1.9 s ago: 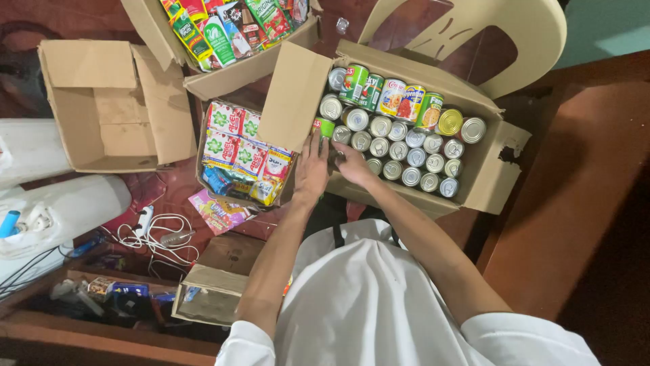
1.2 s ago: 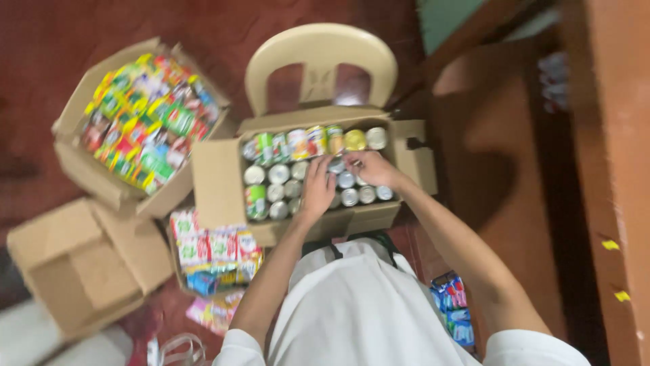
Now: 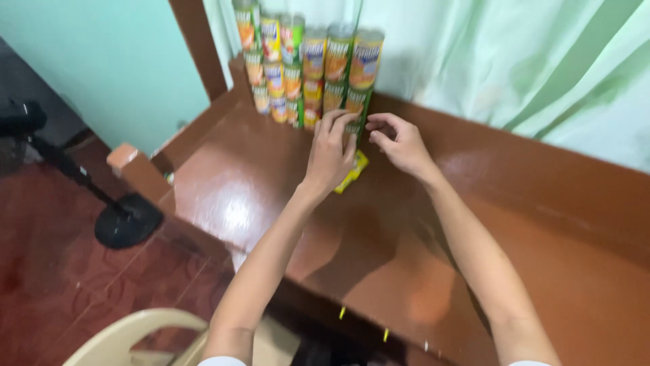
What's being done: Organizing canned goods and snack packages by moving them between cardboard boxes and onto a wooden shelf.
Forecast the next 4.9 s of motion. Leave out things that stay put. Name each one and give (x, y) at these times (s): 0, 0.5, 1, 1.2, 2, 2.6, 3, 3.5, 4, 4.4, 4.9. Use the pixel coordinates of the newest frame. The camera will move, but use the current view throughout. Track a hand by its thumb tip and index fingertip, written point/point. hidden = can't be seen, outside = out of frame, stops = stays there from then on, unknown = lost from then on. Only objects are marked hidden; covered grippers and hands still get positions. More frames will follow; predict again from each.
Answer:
yellow and blue Argentina can: (366, 59) (366, 59) (369, 51) (378, 85) (167, 274) outside outside outside outside stops
left hand: (352, 136)/(355, 116) (354, 91)/(349, 59) (355, 87)/(356, 57) (360, 106)/(357, 94) (161, 276)/(157, 279) outside outside outside outside outside outside
right hand: (373, 133)/(369, 120) (373, 71)/(385, 51) (363, 72)/(378, 53) (375, 91)/(374, 82) (159, 282)/(154, 250) outside outside outside outside outside outside

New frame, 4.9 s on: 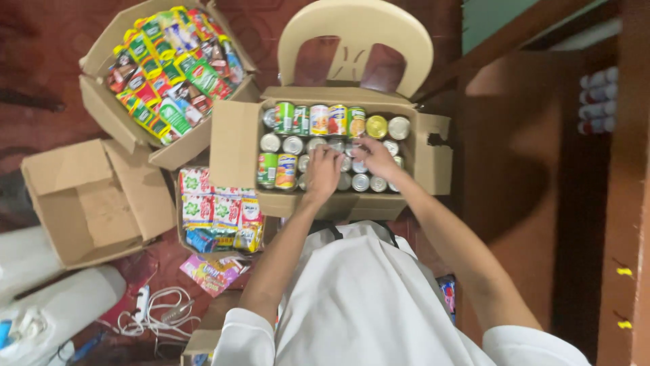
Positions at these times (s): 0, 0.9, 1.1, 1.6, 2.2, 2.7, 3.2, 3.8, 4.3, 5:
green Fresca tuna can: outside outside outside outside outside outside outside (482, 136) (355, 158) (331, 154)
left hand: (343, 158)/(336, 155) outside outside outside outside outside outside (449, 111)/(439, 100) (340, 146)/(333, 139) (306, 168)/(287, 143)
right hand: (354, 152)/(353, 144) outside outside outside outside outside outside (453, 149)/(455, 135) (345, 165)/(349, 168) (330, 165)/(336, 168)

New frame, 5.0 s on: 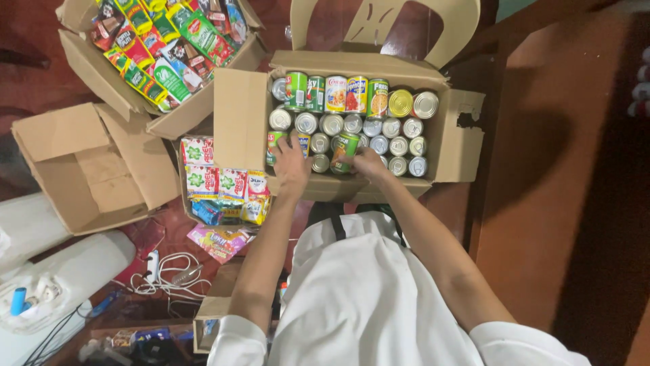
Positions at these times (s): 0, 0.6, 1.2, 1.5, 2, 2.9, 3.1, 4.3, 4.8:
yellow and blue Argentina can: (302, 146) (302, 144) (308, 147) (330, 155) (375, 142) (378, 130) (378, 132) (404, 138) (404, 138)
green Fresca tuna can: (344, 153) (351, 129) (346, 130) (353, 131) (353, 131) (361, 125) (361, 127) (366, 131) (366, 131)
left hand: (313, 160)/(292, 131) (311, 158)/(291, 127) (316, 155)/(296, 126) (338, 160)/(319, 134) (372, 154)/(360, 129) (350, 146)/(358, 130) (350, 146)/(359, 129) outside outside
right hand: (340, 157)/(347, 159) (350, 138)/(356, 137) (351, 147)/(360, 123) (374, 162)/(374, 142) (374, 138)/(376, 135) (372, 128)/(383, 120) (372, 131)/(384, 121) outside outside

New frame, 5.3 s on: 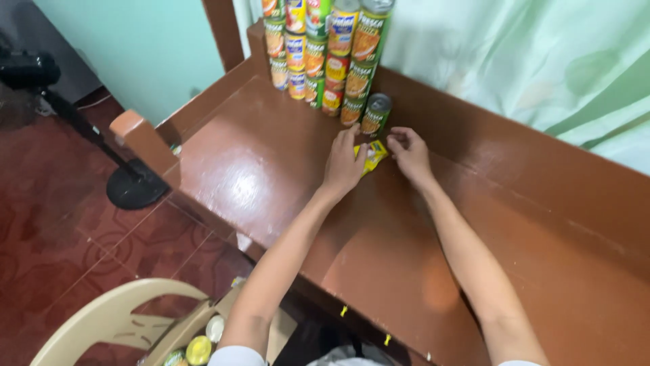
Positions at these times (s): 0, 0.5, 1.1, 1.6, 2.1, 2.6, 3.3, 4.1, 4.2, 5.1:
green Fresca tuna can: (375, 115) (381, 117) (369, 133) (237, 261) (207, 350) (215, 365) (216, 353) (207, 361) (208, 360) outside
left hand: (365, 145)/(358, 124) (371, 136)/(367, 117) (359, 155)/(354, 129) (261, 256)/(233, 235) (230, 343)/(208, 330) outside outside outside outside outside
right hand: (389, 140)/(389, 133) (380, 139)/(393, 117) (383, 140)/(389, 123) (273, 240)/(266, 222) (235, 334)/(233, 313) (227, 360)/(230, 334) (230, 347)/(234, 323) outside/(233, 338) outside/(233, 337) outside/(223, 339)

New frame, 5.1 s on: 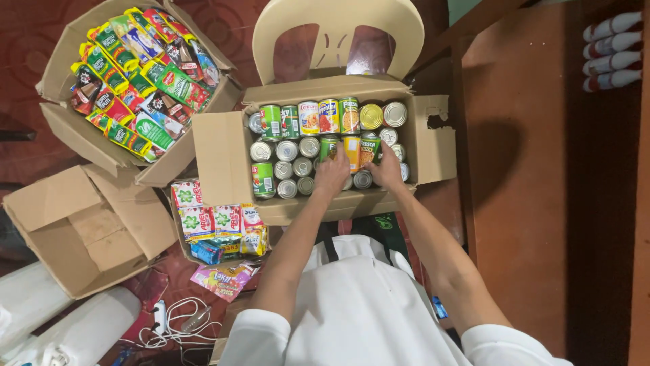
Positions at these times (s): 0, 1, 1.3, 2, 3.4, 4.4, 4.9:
green Fresca tuna can: hidden hidden hidden hidden outside outside (466, 134)
left hand: (338, 166)/(338, 152) (360, 152)/(348, 136) (416, 137)/(406, 121) outside outside outside (443, 133)/(426, 98)
right hand: (364, 164)/(381, 139) (386, 157)/(402, 133) (431, 153)/(444, 124) outside outside outside (445, 165)/(489, 112)

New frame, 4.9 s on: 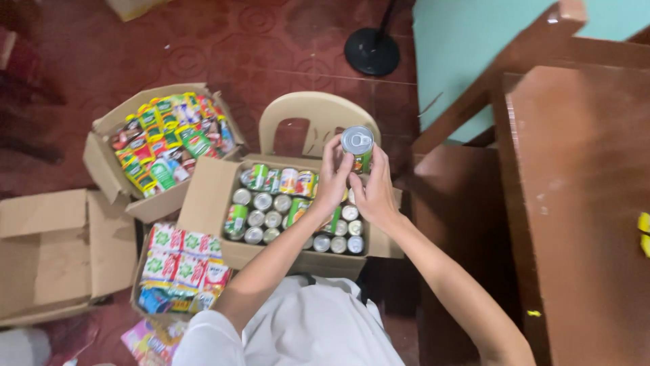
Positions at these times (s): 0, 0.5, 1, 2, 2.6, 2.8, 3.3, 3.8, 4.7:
yellow and blue Argentina can: (311, 203) (309, 196) (307, 189) (315, 192) (315, 192) (315, 192) hidden hidden hidden
green Fresca tuna can: (356, 149) (316, 173) (342, 200) (343, 211) (343, 211) (343, 211) (343, 211) hidden hidden
left hand: (350, 154)/(345, 137) (304, 170)/(311, 165) (306, 208)/(316, 189) (320, 200)/(329, 181) (385, 176)/(391, 158) (444, 170)/(455, 150) (616, 200)/(643, 184) outside outside
right hand: (350, 176)/(371, 141) (311, 190)/(330, 174) (337, 203)/(352, 198) (359, 199)/(368, 196) (426, 158)/(429, 146) (475, 166)/(479, 149) (626, 212)/(631, 201) outside outside

